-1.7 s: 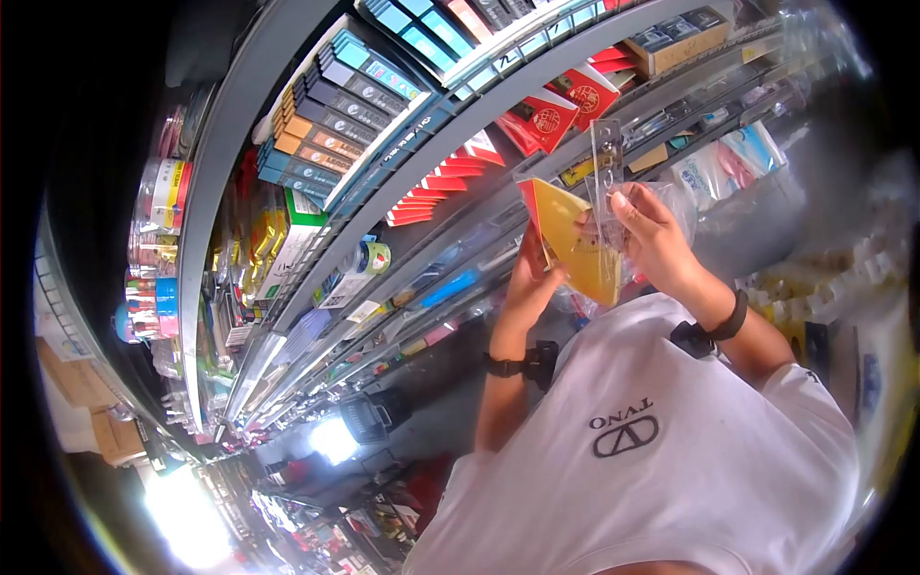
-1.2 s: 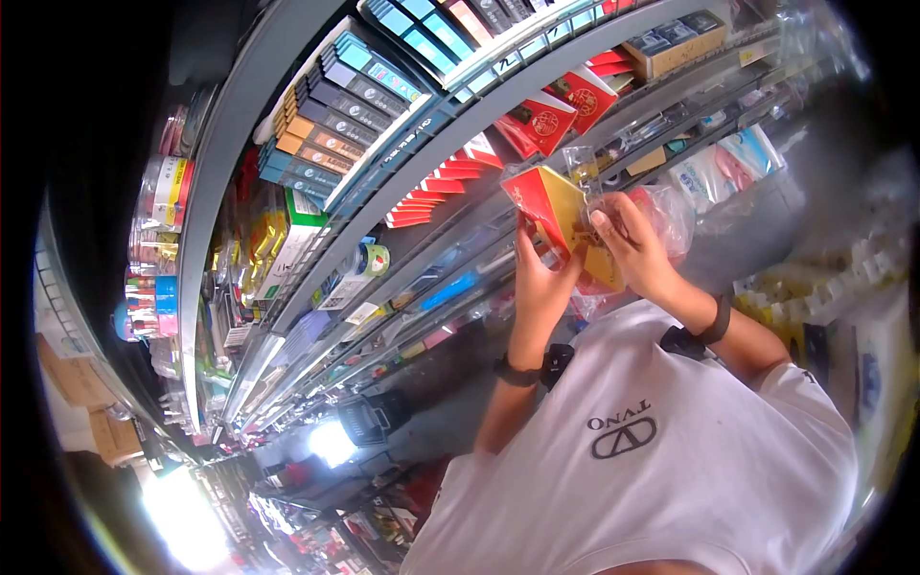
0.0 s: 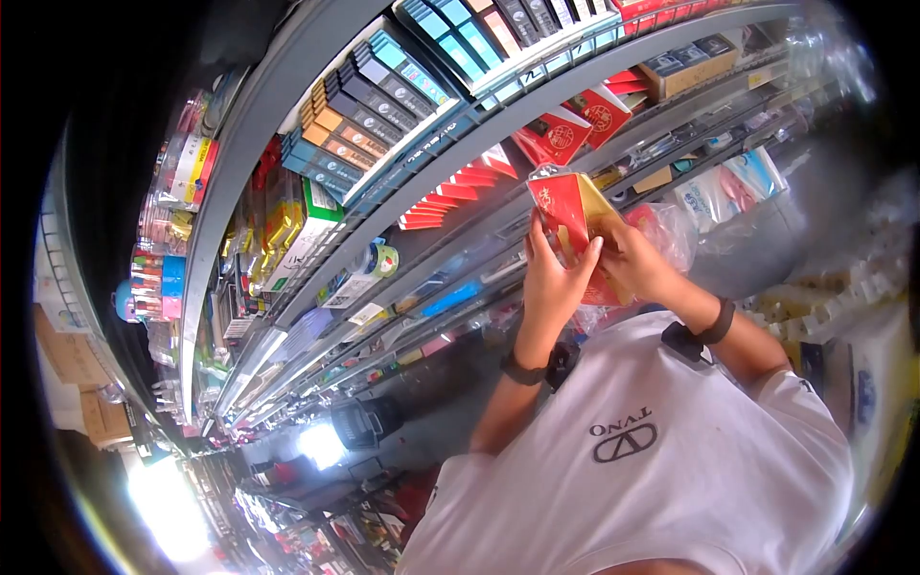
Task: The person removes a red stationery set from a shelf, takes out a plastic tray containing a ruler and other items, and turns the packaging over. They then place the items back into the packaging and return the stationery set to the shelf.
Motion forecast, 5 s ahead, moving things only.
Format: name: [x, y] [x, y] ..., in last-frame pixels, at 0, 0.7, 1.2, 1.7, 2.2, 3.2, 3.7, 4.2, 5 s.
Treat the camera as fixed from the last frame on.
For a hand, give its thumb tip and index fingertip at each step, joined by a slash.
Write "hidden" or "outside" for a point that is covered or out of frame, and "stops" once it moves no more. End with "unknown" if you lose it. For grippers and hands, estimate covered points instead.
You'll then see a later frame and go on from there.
red stationery set pouch: [578, 236] [601, 250] [602, 246] [599, 239] [594, 241] [590, 252] [564, 244] [551, 241] [571, 235]
left hand: [597, 244]/[535, 210] [581, 256]/[565, 227] [580, 259]/[574, 236] [578, 258]/[573, 237] [573, 259]/[566, 236] [567, 266]/[563, 244] [550, 258]/[545, 236] [549, 252]/[540, 230] [569, 280]/[545, 246]
right hand: [591, 245]/[584, 232] [618, 240]/[607, 234] [629, 249]/[620, 247] [623, 229]/[620, 221] [619, 233]/[613, 229] [609, 267]/[602, 241] [605, 278]/[578, 251] [597, 249]/[587, 229] [587, 257]/[580, 231]

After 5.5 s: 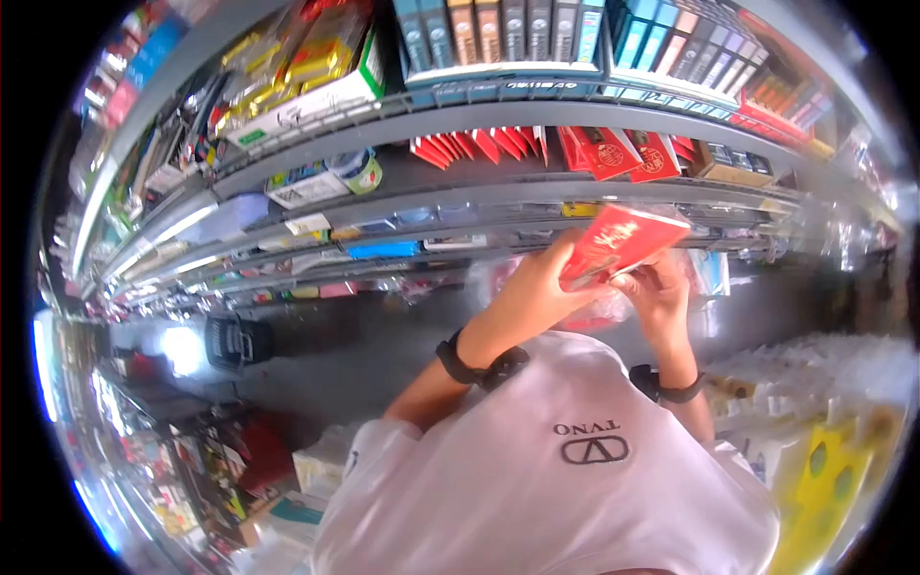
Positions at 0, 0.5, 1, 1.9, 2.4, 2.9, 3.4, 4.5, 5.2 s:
red stationery set pouch: [615, 247] [590, 252] [597, 223] [537, 152] [550, 151] [544, 145] [548, 139] [567, 141] [567, 141]
red stationery set pouch: [605, 151] [605, 151] [605, 151] [605, 151] [605, 151] [606, 154] [627, 166] [603, 252] [608, 252]
left hand: [603, 286]/[596, 240] [601, 290]/[598, 249] [594, 223]/[585, 208] [540, 159]/[547, 129] [551, 157]/[560, 130] [550, 156]/[545, 127] [559, 169]/[566, 145] [633, 288]/[630, 268] [617, 280]/[610, 246]
right hand: [616, 279]/[621, 255] [614, 283]/[619, 272] [642, 285]/[643, 275] [541, 148]/[553, 116] [564, 159]/[569, 133] [610, 155]/[640, 138] [637, 163]/[653, 156] [646, 289]/[662, 259] [666, 278]/[662, 269]

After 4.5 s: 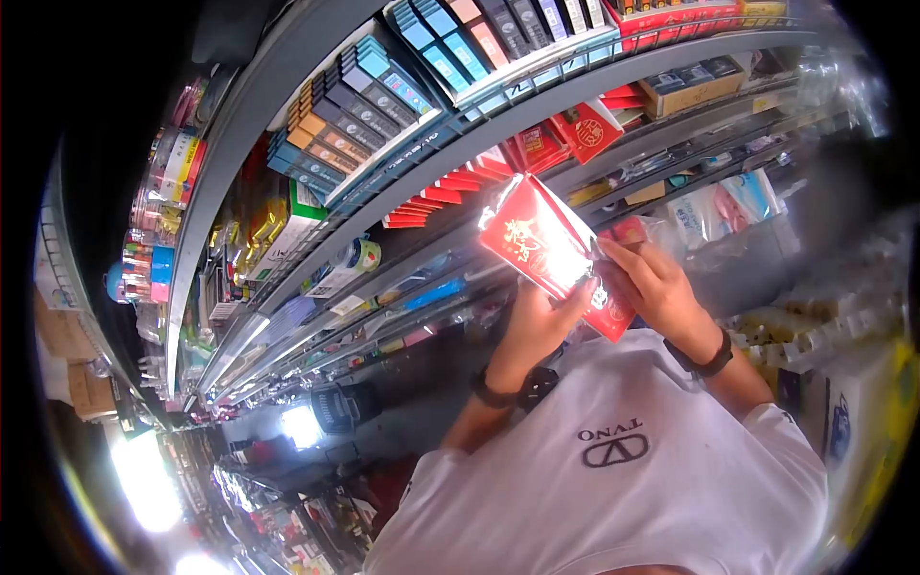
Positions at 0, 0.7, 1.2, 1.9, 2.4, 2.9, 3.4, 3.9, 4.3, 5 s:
red stationery set pouch: [558, 256] [561, 254] [587, 246] [579, 240] [581, 245] [573, 240] [597, 235] [598, 243] [568, 242] [513, 242]
left hand: [590, 284]/[584, 264] [564, 285]/[552, 252] [567, 274]/[532, 227] [588, 285]/[553, 222] [569, 285]/[547, 223] [582, 282]/[547, 225] [595, 290]/[561, 230] [571, 276]/[572, 257] [546, 267]/[552, 260] [498, 262]/[498, 250]
right hand: [609, 277]/[607, 244] [624, 260]/[621, 250] [613, 280]/[609, 254] [605, 286]/[607, 251] [619, 258]/[620, 224] [610, 275]/[613, 254] [589, 275]/[581, 257] [595, 282]/[584, 262] [610, 265]/[598, 254] [630, 240]/[627, 237]

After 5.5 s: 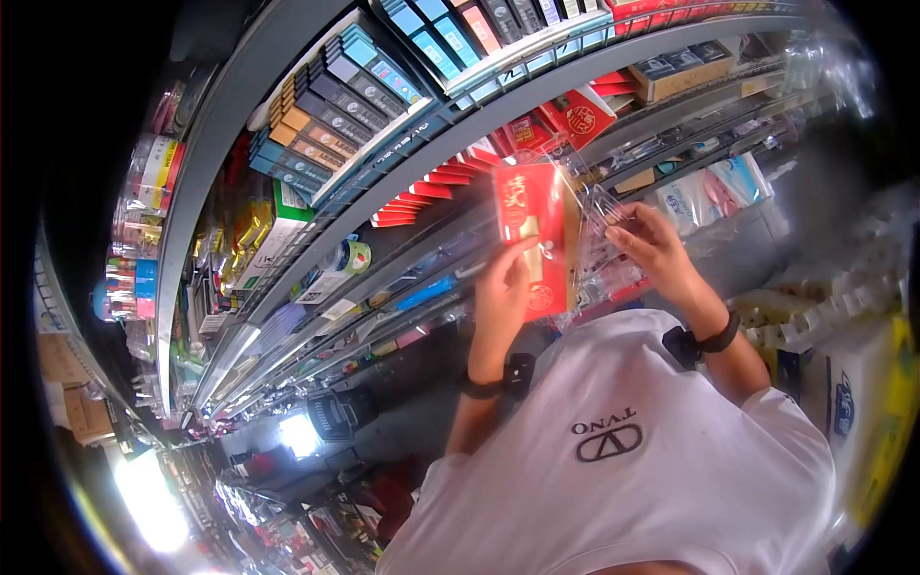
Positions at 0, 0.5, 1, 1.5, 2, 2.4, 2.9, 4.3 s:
red stationery set pouch: [533, 239] [572, 256] [567, 267] [572, 270] [533, 261] [541, 259] [562, 263] [497, 256]
clear plastic stationery tray: [598, 223] [596, 223] [591, 238] [605, 248] [632, 196] [607, 211] [589, 234] [610, 205]
left hand: [523, 258]/[532, 240] [571, 269]/[559, 260] [560, 273]/[556, 271] [572, 279]/[564, 275] [519, 261]/[524, 252] [526, 263]/[533, 253] [560, 282]/[559, 269] [471, 264]/[484, 255]
right hand: [614, 228]/[610, 225] [599, 241]/[603, 227] [599, 253]/[600, 240] [610, 258]/[612, 245] [642, 220]/[643, 222] [620, 235]/[623, 233] [597, 251]/[601, 245] [622, 226]/[623, 221]

